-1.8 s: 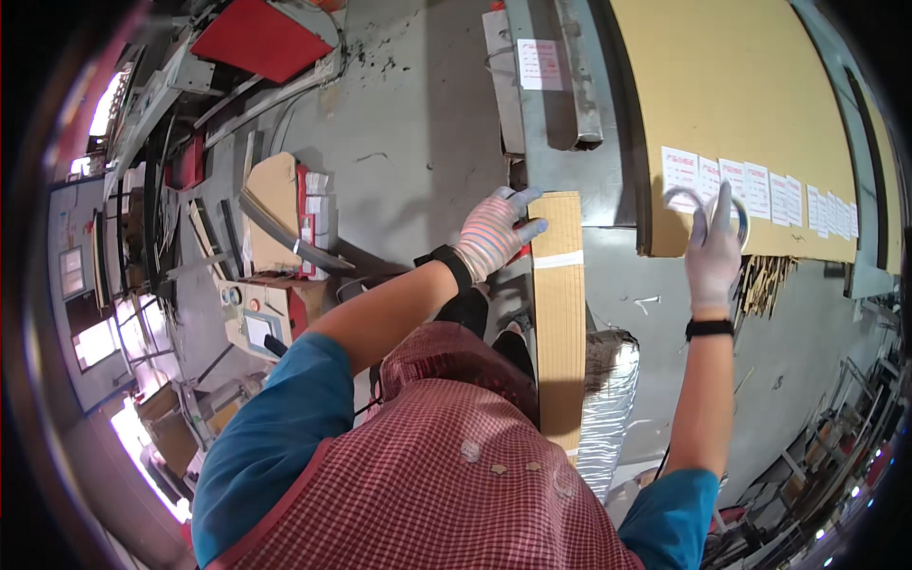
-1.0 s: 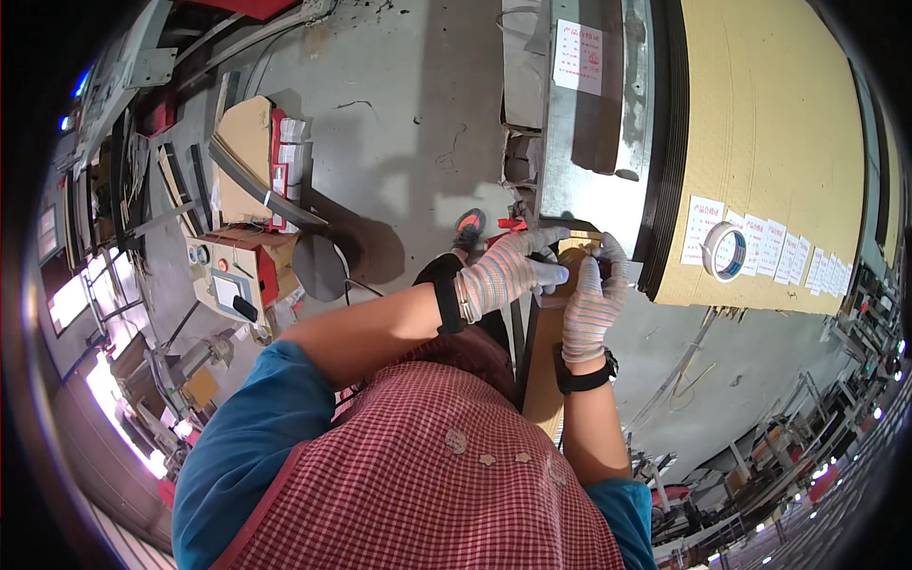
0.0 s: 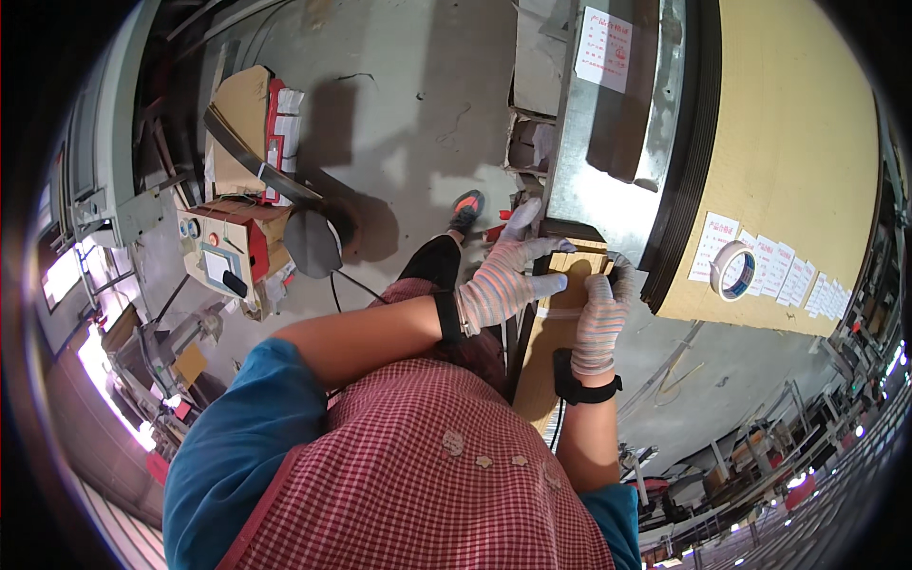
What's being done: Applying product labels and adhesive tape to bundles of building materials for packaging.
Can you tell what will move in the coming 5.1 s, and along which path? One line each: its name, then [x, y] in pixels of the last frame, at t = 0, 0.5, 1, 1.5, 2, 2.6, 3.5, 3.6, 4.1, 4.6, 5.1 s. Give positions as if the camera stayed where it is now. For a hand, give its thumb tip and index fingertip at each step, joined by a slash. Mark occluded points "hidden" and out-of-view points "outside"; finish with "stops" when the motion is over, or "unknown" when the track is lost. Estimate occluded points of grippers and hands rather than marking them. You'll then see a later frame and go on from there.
bundle of tan strips: [553, 335] [549, 337] [551, 338] [549, 341] [537, 347] [520, 342] [418, 380] [427, 375] [410, 399] [509, 481] [701, 358]
left hand: [557, 286]/[564, 247] [573, 280]/[584, 257] [577, 270]/[583, 233] [589, 262]/[596, 232] [584, 239]/[585, 211] [525, 301]/[535, 274] [457, 396]/[459, 402] [457, 381]/[457, 390] [416, 346]/[441, 331] [434, 567]/[509, 546] [695, 293]/[721, 250]
right hand: [593, 277]/[593, 263] [571, 233]/[585, 247] [586, 218]/[588, 228] [597, 274]/[603, 265] [590, 243]/[593, 240] [530, 434]/[540, 386] [459, 401]/[449, 396] [457, 385]/[447, 382] [413, 482]/[437, 466] [444, 457]/[472, 450] [518, 526]/[524, 467]

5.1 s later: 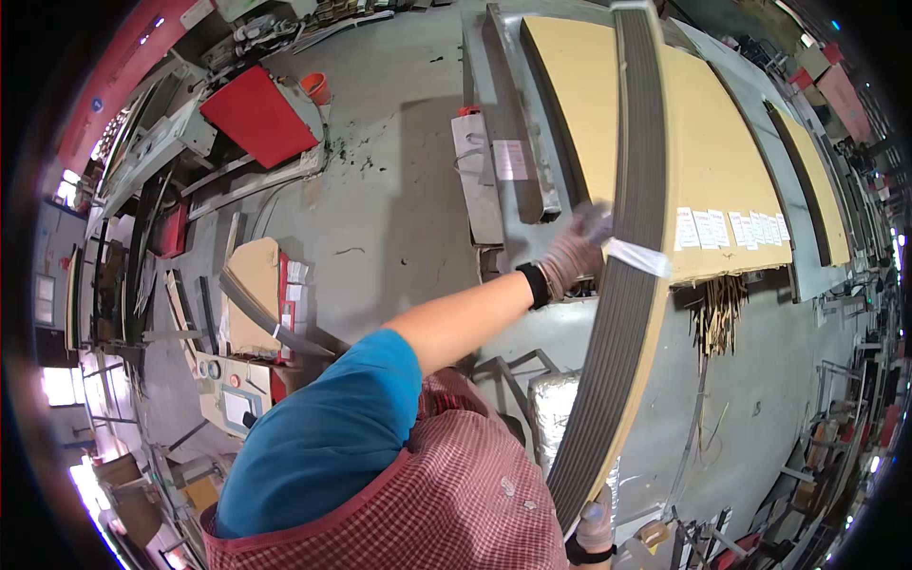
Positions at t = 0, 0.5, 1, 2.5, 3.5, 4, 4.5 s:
white tape roll: [644, 240] [644, 240] [644, 240] [644, 240] [636, 314] [668, 309] [648, 303]
bundle of tan strips: [634, 264] [598, 228] [567, 190] stops
bundle of tan strips: hidden hidden hidden [601, 201] [602, 223] [624, 239] [624, 239]
square metal tube: [522, 121] [518, 112] [516, 181] stops
white label with red print: [618, 231] [618, 231] [618, 231] [609, 277] [608, 270] [621, 298] [621, 298]
left hand: [597, 228]/[600, 204] [517, 213]/[508, 186] [535, 258]/[523, 245] [609, 282]/[590, 272] [602, 284]/[598, 291] [615, 333]/[602, 324] [582, 330]/[581, 337]
right hand: [592, 509]/[574, 470] [607, 450]/[606, 421] [583, 296]/[590, 280] [630, 315]/[620, 314] [623, 325]/[624, 312] [673, 333]/[664, 315] [636, 311]/[626, 307]

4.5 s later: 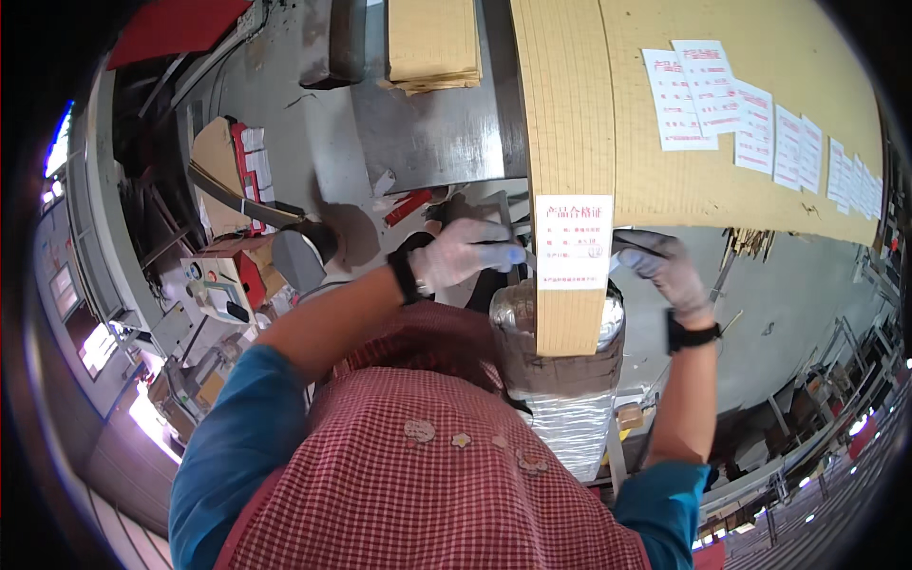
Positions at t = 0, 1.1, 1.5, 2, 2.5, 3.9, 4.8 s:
white tape roll: [637, 245] [626, 275] [618, 285] [618, 327] [522, 249] [613, 363] [544, 233]
bundle of tan strips: [567, 157] [567, 157] [571, 161] [573, 251] stops
white label with red print: [574, 242] [574, 242] [571, 274] [560, 461] [560, 461] hidden hidden
left hand: [513, 257]/[513, 264] [544, 289]/[538, 252] [556, 218]/[529, 217] [512, 315]/[506, 321] [533, 245]/[527, 247] [542, 341]/[541, 305] [547, 236]/[558, 237]
right hand: [612, 252]/[604, 230] [601, 264]/[606, 253] [591, 317]/[607, 281] [577, 345]/[576, 291] [573, 297]/[618, 239] [601, 364]/[607, 331] [595, 296]/[651, 258]

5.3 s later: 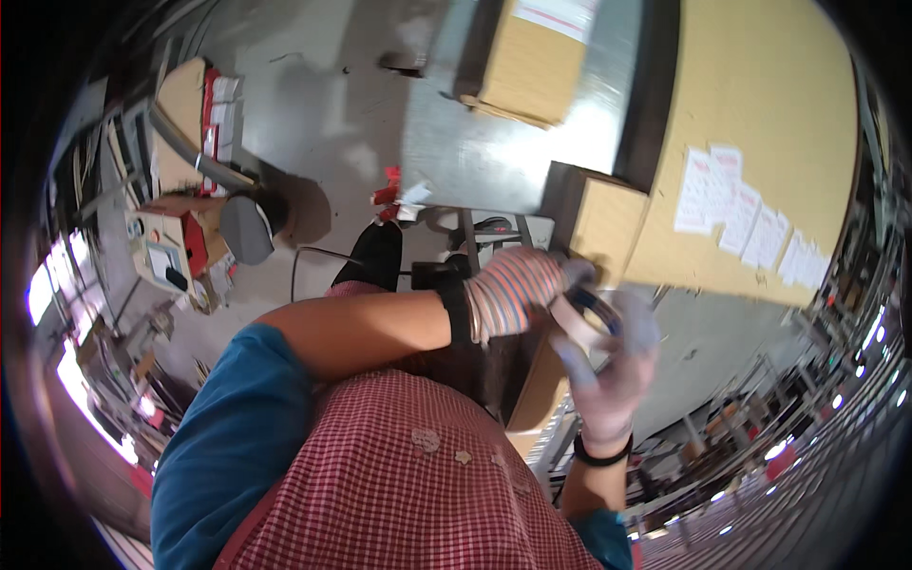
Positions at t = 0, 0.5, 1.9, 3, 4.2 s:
white tape roll: [587, 316] [635, 330] hidden hidden [602, 304]
bundle of tan strips: [573, 278] [562, 323] [408, 387] [504, 252] [636, 68]
white label with red print: hidden hidden [404, 457] hidden outside
left hand: [554, 307]/[575, 273] [580, 276]/[567, 247] [409, 379]/[411, 388] [542, 94]/[523, 30] [613, 167]/[560, 91]
right hand: [572, 328]/[611, 292] [615, 327]/[616, 316] [415, 387]/[414, 371] [445, 427]/[465, 381] [604, 301]/[601, 294]

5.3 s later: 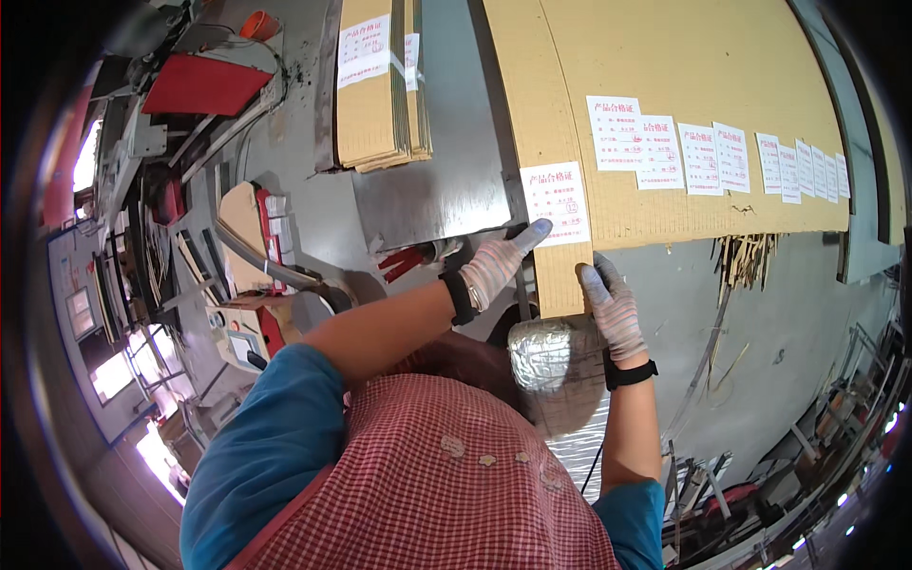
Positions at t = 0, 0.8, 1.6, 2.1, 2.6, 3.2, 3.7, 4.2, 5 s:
white tape roll: [600, 275] [637, 275] [551, 304] [616, 286] [632, 349] [615, 276] [536, 302] [608, 281] [565, 351]
bundle of tan strips: [542, 135] [554, 233] stops
white label with red print: [556, 204] [574, 451] [574, 451] [574, 451] [574, 451] [574, 451] [574, 451] [574, 451] hidden
left hand: [544, 227]/[545, 228] [528, 311]/[521, 311] [551, 308]/[552, 285] [552, 307]/[545, 269] [536, 366]/[533, 344] [533, 280]/[556, 288] [518, 297]/[526, 284] [556, 314]/[548, 280] [521, 384]/[514, 369]
right hand: [594, 274]/[597, 258] [596, 302]/[601, 267] [536, 321]/[584, 274] [609, 279]/[610, 274] [589, 365]/[606, 328] [590, 281]/[586, 268] [548, 322]/[600, 263] [598, 279]/[600, 274] [551, 378]/[551, 344]

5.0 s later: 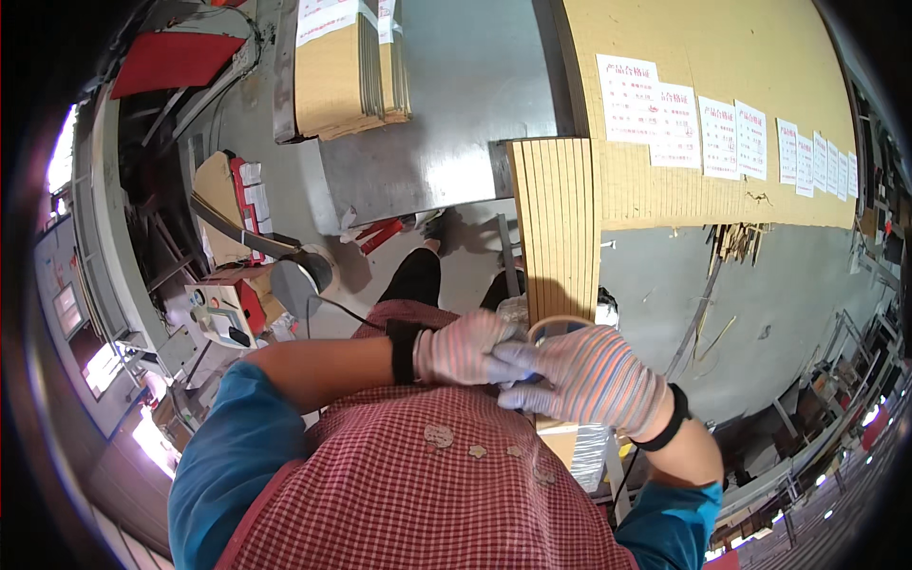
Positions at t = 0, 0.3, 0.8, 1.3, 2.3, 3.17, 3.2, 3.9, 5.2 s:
white tape roll: [561, 343] [618, 251] [482, 237] [547, 265] hidden hidden hidden hidden [716, 321]
bundle of tan strips: [559, 278] [559, 278] [559, 278] [559, 278] [438, 426] [450, 401] [447, 398] [500, 397] outside
left hand: [511, 372]/[503, 355] [525, 247]/[530, 247] [490, 236]/[493, 229] [548, 274]/[543, 234] [444, 338]/[457, 345] [467, 387]/[473, 389] [462, 379]/[471, 375] [442, 377]/[482, 325] [644, 384]/[640, 365]
right hand: [545, 375]/[546, 334] [602, 253]/[591, 243] [527, 297]/[600, 248] [541, 279]/[547, 258] [455, 511]/[466, 483] [473, 476]/[485, 445] [471, 495]/[488, 459] [499, 468]/[510, 449] [746, 321]/[738, 309]

